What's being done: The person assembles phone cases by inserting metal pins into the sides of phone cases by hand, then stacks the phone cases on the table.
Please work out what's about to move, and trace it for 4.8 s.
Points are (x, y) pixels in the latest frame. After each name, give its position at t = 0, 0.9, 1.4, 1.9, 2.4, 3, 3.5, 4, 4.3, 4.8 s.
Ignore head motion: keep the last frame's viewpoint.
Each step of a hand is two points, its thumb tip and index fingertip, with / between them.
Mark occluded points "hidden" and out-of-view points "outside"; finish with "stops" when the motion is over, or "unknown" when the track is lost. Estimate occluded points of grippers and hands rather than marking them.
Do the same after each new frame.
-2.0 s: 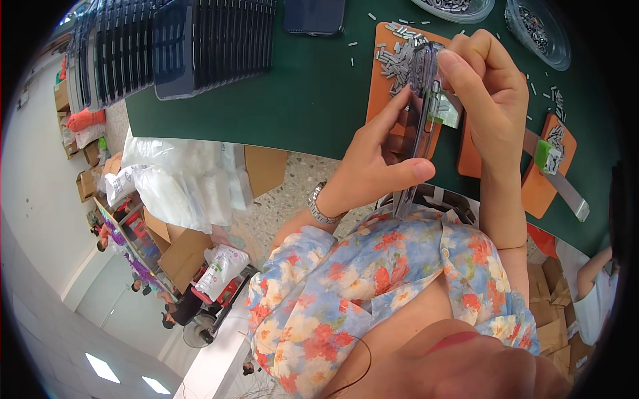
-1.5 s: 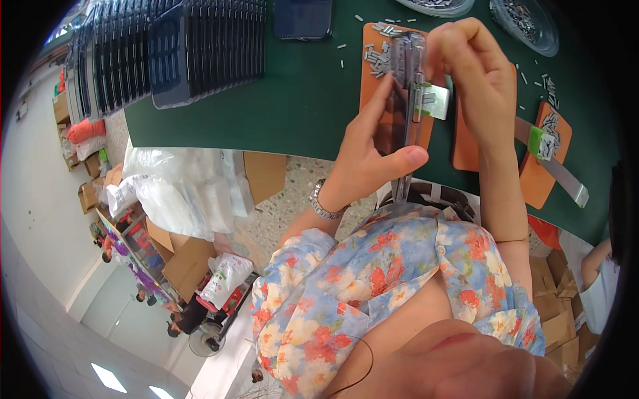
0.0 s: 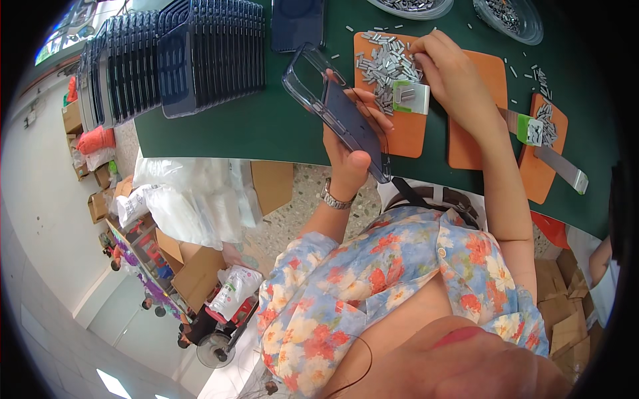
clear and dark blue phone case: (339, 112) (342, 89) (304, 115) (334, 118) (371, 117) (396, 117) (376, 116) (347, 103) (188, 84) (155, 59)
left hand: (361, 165)/(331, 75) (352, 116)/(343, 54) (320, 198)/(303, 52) (342, 220)/(337, 64) (371, 171)/(365, 83) (406, 148)/(383, 91) (384, 144)/(377, 107) (355, 126)/(359, 108) (225, 97)/(146, 91) (180, 67)/(127, 66)
right hand: (419, 57)/(419, 51) (419, 71)/(422, 66) (433, 70)/(423, 66) (410, 78)/(418, 77) (404, 92)/(407, 84) (398, 55)/(407, 69) (378, 60)/(410, 80) (440, 50)/(413, 62) (401, 123)/(393, 126) (383, 119)/(384, 122)

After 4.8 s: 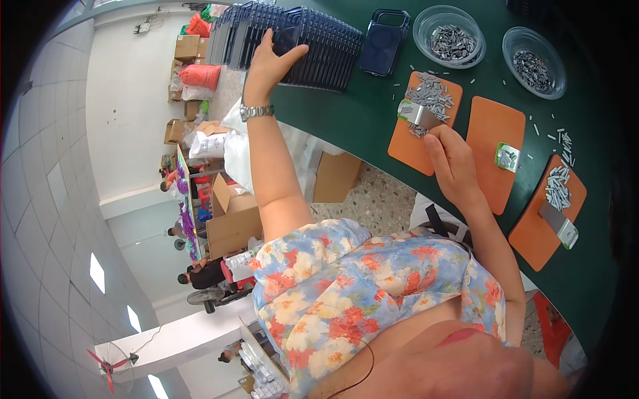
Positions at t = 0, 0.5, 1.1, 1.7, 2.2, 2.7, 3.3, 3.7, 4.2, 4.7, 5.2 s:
clear and dark blue phone case: (288, 36) (287, 37) (322, 54) stops
clear and dark blue phone case: (383, 43) (383, 43) (379, 34) (374, 81) (413, 110) (436, 129) (467, 157) (472, 163) (454, 145) (451, 161) (450, 160)
left hand: (305, 51)/(265, 31) (303, 52)/(269, 31) (397, 53)/(355, 23) (393, 88)/(362, 55) (418, 137)/(412, 89) (437, 160)/(432, 105) (465, 187)/(472, 150) (474, 192)/(472, 154) (463, 186)/(456, 126) (456, 220)/(460, 142) (459, 207)/(458, 138)
right hand: (428, 139)/(431, 145) (423, 141)/(427, 148) (425, 142)/(427, 147) (435, 111)/(438, 109) (449, 107)/(450, 110) (452, 114)/(462, 118) (489, 115)/(492, 126) (493, 124)/(507, 144) (519, 146)/(521, 141) (508, 147)/(512, 146) (511, 147)/(514, 145)

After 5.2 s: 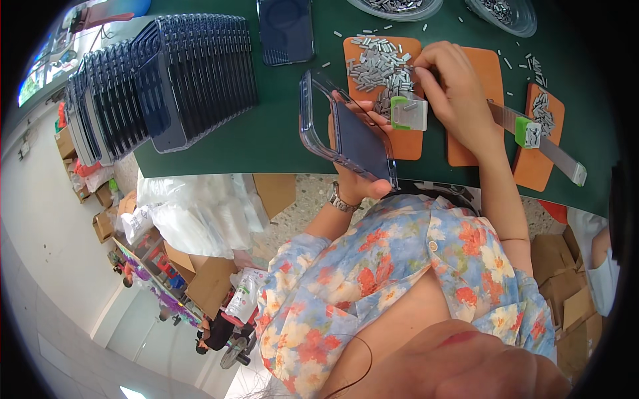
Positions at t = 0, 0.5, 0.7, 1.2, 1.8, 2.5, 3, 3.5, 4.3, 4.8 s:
clear and dark blue phone case: (349, 135) (344, 127) (341, 121) (354, 120) (375, 116) (358, 123) (344, 127) (359, 128) (354, 124) (376, 117)
left hand: (389, 191)/(347, 96) (386, 192)/(336, 91) (382, 186)/(341, 90) (385, 181)/(362, 94) (389, 170)/(370, 95) (381, 176)/(366, 97) (370, 186)/(354, 91) (390, 198)/(357, 95) (378, 180)/(370, 100) (396, 164)/(369, 86)
right hand: (422, 72)/(424, 68) (431, 75)/(415, 69) (403, 93)/(391, 95) (396, 102)/(390, 94) (412, 76)/(398, 76) (408, 122)/(412, 114) (446, 39)/(439, 26) (432, 25)/(436, 23) (391, 90)/(401, 85) (401, 59)/(393, 68)

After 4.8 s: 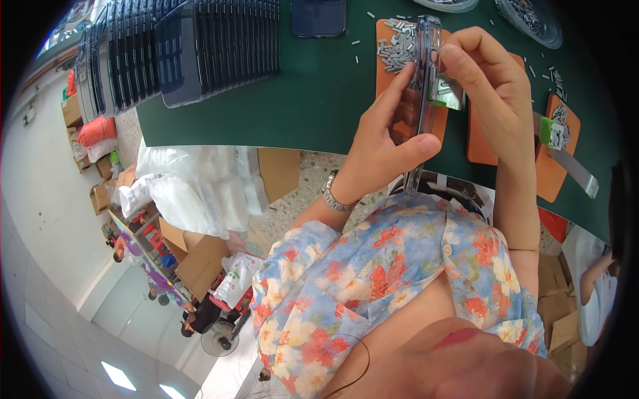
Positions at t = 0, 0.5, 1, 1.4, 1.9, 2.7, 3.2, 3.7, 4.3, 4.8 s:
clear and dark blue phone case: (420, 102) (403, 102) (367, 102) (354, 97) (366, 95) (344, 84) (371, 53) (354, 57) (358, 90) (407, 99)
left hand: (436, 148)/(409, 76) (415, 149)/(401, 84) (377, 154)/(388, 79) (359, 152)/(374, 74) (379, 149)/(381, 75) (358, 121)/(351, 45) (379, 73)/(392, 38) (362, 96)/(373, 37) (376, 150)/(378, 65) (413, 151)/(403, 81)
right hand: (456, 54)/(446, 61) (439, 97)/(438, 79) (453, 108)/(461, 100) (476, 60)/(468, 45) (444, 50)/(446, 42) (424, 55)/(412, 33) (426, 58)/(426, 49) (450, 49)/(436, 38) (435, 67)/(437, 69) (436, 55)/(434, 60)

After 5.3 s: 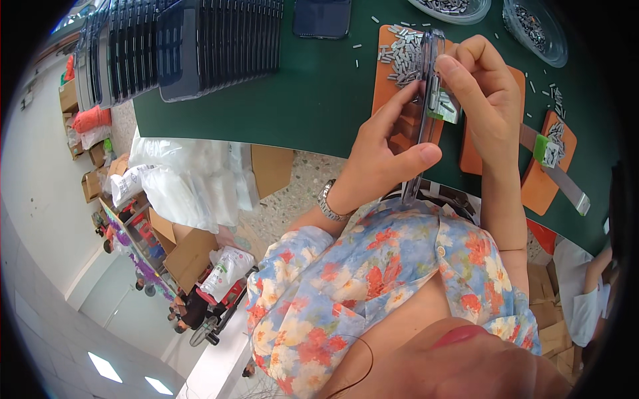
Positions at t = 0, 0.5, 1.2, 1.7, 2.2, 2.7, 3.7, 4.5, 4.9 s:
clear and dark blue phone case: (422, 115) (398, 100) (444, 136) (451, 119) (452, 113) (442, 113) (470, 133) (479, 149) (445, 158)
left hand: (437, 155)/(414, 94) (425, 143)/(384, 73) (468, 209)/(439, 95) (471, 196)/(441, 78) (474, 189)/(447, 78) (465, 176)/(443, 83) (472, 167)/(459, 103) (486, 185)/(462, 123) (415, 210)/(481, 115)
right hand: (448, 61)/(459, 73) (428, 54)/(425, 57) (535, 136)/(530, 119) (516, 111)/(507, 99) (515, 106)/(509, 101) (508, 96)/(506, 94) (499, 99)/(497, 102) (500, 91)/(515, 111) (587, 182)/(577, 127)

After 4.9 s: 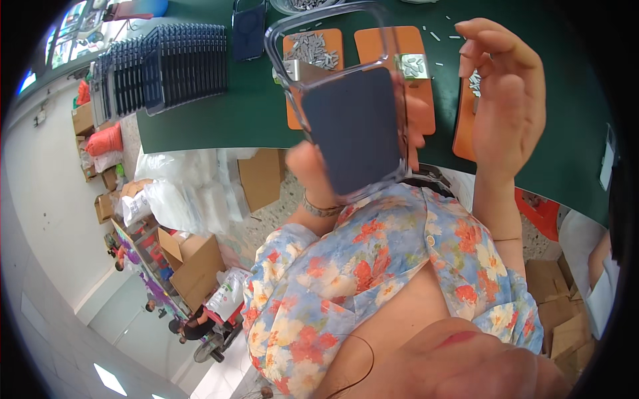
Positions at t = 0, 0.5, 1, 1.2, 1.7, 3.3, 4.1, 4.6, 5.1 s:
clear and dark blue phone case: (344, 110) (428, 139) (405, 117) (407, 110) (407, 119) (493, 140) (484, 136) (464, 153) (118, 73)
left hand: (309, 148)/(391, 72) (365, 207)/(424, 149) (420, 201)/(413, 106) (423, 190)/(413, 101) (410, 192)/(415, 106) (489, 177)/(482, 150) (486, 183)/(479, 135) (428, 201)/(449, 117) (150, 72)/(108, 82)
right hand: (509, 72)/(474, 30) (410, 172)/(427, 86) (514, 93)/(512, 83) (479, 81)/(478, 73) (497, 84)/(495, 91) (545, 104)/(524, 80) (491, 67)/(479, 62) (532, 114)/(512, 84) (568, 154)/(552, 90)

